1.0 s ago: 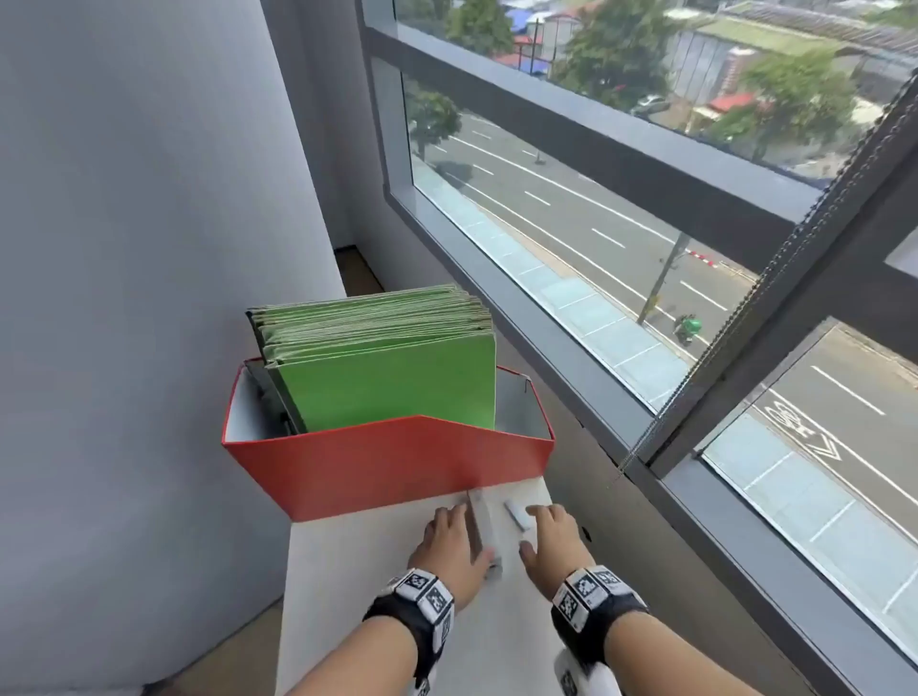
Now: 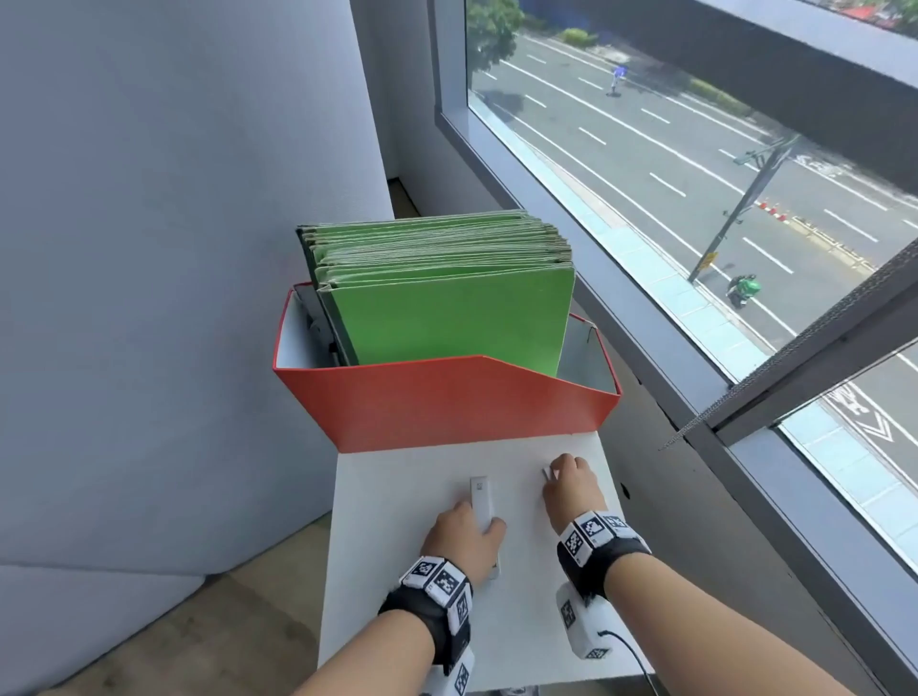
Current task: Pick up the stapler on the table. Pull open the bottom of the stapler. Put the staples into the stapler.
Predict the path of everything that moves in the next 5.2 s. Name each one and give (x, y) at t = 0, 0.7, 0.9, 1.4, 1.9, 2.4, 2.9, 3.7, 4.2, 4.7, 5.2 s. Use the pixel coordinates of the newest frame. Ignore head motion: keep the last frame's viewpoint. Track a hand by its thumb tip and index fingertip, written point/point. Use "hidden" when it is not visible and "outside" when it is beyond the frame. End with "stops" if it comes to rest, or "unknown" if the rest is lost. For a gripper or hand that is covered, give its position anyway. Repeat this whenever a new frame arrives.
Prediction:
light grey stapler: (485, 519) (444, 548) (441, 546) (454, 573) (454, 556) (468, 546) (479, 546) (451, 558) (433, 557) (459, 535) (463, 525)
strip of staples: (546, 474) hidden hidden hidden hidden (503, 561) (503, 561) (503, 561) (497, 553) (468, 591) hidden
left hand: (497, 518)/(479, 530) (464, 544)/(463, 546) (466, 538)/(470, 545) (440, 544)/(470, 570) (440, 538)/(460, 554) (469, 573)/(481, 579) (464, 563)/(488, 583) (436, 518)/(469, 529) (417, 518)/(449, 527) (441, 502)/(469, 509) (448, 494)/(473, 504)
right hand: (553, 474)/(556, 472) (480, 568)/(467, 515) (453, 617)/(442, 534) (449, 611)/(444, 564) (438, 587)/(444, 551) (472, 469)/(469, 469) (494, 431)/(483, 467) (512, 522)/(522, 517) (509, 547)/(516, 541) (486, 571)/(488, 570) (492, 579)/(492, 569)

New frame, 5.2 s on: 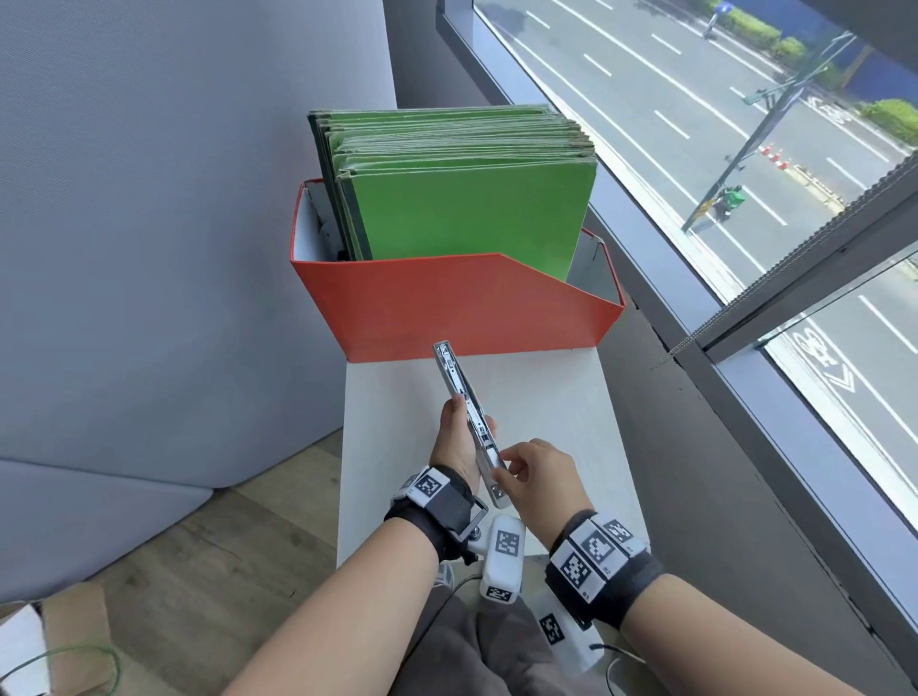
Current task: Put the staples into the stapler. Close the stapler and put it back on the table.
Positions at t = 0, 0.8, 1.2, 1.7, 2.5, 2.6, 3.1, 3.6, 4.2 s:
light grey stapler: (470, 422) (492, 436) (494, 430) (492, 456) (483, 431) (482, 428) (472, 419) (464, 376) (470, 374)
left hand: (457, 395)/(480, 405) (485, 423)/(519, 435) (477, 434)/(513, 456) (473, 418)/(508, 443) (485, 399)/(499, 419) (482, 398)/(499, 419) (460, 402)/(448, 402) (443, 370)/(437, 392) (451, 369)/(440, 389)
right hand: (498, 465)/(499, 458) (497, 367)/(486, 365) (501, 365)/(495, 357) (505, 409)/(496, 400) (490, 462)/(500, 440) (483, 463)/(497, 436) (495, 439)/(491, 418) (489, 382)/(479, 365) (491, 375)/(486, 361)

